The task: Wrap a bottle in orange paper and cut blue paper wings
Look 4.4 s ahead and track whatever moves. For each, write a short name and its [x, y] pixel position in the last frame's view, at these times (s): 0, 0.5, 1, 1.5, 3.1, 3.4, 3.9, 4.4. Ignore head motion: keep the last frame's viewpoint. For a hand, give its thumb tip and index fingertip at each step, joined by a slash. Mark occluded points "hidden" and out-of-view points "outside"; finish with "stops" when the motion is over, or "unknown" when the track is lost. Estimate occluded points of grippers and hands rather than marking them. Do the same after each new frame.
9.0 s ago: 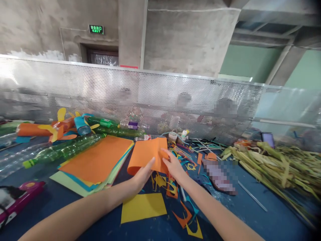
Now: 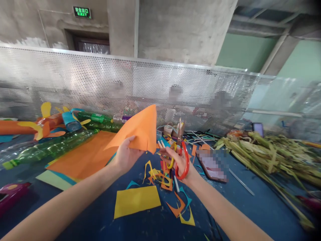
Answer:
orange paper sheet: [138, 131] [145, 133] [147, 140] [146, 146] [135, 134] [122, 129] [120, 126] [120, 124]
scissors with red and yellow handles: [180, 149] [196, 143] [195, 142] [191, 143] hidden [168, 165] [162, 168] [162, 167]
left hand: [135, 136]/[140, 130] [151, 155]/[153, 148] [155, 161]/[153, 152] [156, 165]/[155, 155] [147, 151]/[146, 142] [140, 142]/[140, 136] [139, 140]/[142, 136] [140, 138]/[144, 133]
right hand: [167, 147]/[166, 149] [185, 137]/[182, 136] [180, 142]/[182, 135] [177, 145]/[178, 137] unknown

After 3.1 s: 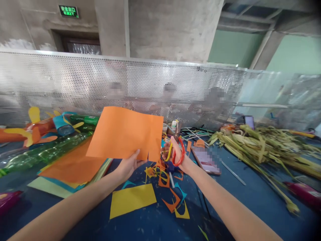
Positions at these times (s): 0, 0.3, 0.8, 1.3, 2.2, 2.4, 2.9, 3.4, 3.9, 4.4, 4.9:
orange paper sheet: [128, 135] [115, 130] [113, 127] [112, 125] [108, 128] [108, 126] [113, 127] [118, 130] [120, 129] stops
scissors with red and yellow handles: hidden [161, 163] [155, 166] stops
left hand: [141, 150]/[140, 142] [134, 142]/[133, 135] [133, 139]/[136, 135] [133, 137]/[138, 133] [134, 138]/[142, 134] [132, 136]/[142, 134] [131, 136]/[142, 133] [136, 139]/[145, 137] [134, 138]/[145, 137] stops

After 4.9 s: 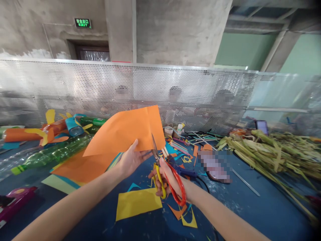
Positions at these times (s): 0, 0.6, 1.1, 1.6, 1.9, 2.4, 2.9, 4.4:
orange paper sheet: [128, 131] [129, 129] [122, 130] [126, 129] [139, 131] [136, 131] [136, 132] [136, 134]
left hand: [140, 140]/[150, 139] [140, 141]/[151, 141] [141, 142]/[145, 135] [143, 143]/[152, 140] [145, 144]/[153, 141] [145, 146]/[152, 140] [145, 146]/[151, 140] [146, 147]/[156, 142]
right hand: [159, 156]/[155, 180] [158, 156]/[155, 179] [159, 160]/[152, 176] [162, 157]/[151, 170] [162, 158]/[158, 175] [162, 158]/[163, 174] [164, 158]/[165, 175] [164, 160]/[164, 175]

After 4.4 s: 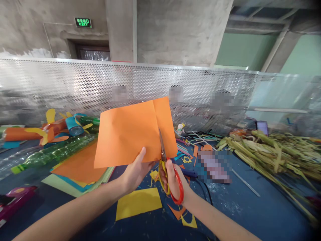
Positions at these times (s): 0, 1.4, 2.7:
orange paper sheet: [136, 134] [127, 144] [156, 142]
scissors with red and yellow handles: [166, 165] [166, 166] [189, 149]
left hand: [146, 146]/[157, 142] [145, 148]/[142, 140] [146, 151]/[146, 144]
right hand: [165, 160]/[165, 175] [164, 156]/[162, 171] [183, 146]/[184, 140]

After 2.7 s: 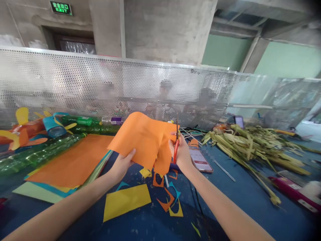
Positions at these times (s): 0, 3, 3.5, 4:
orange paper sheet: [144, 139] [116, 133] [114, 136] [114, 135]
scissors with red and yellow handles: [176, 144] hidden hidden [163, 157]
left hand: [135, 149]/[134, 142] [131, 151]/[127, 142] [132, 155]/[129, 146] [132, 154]/[127, 144]

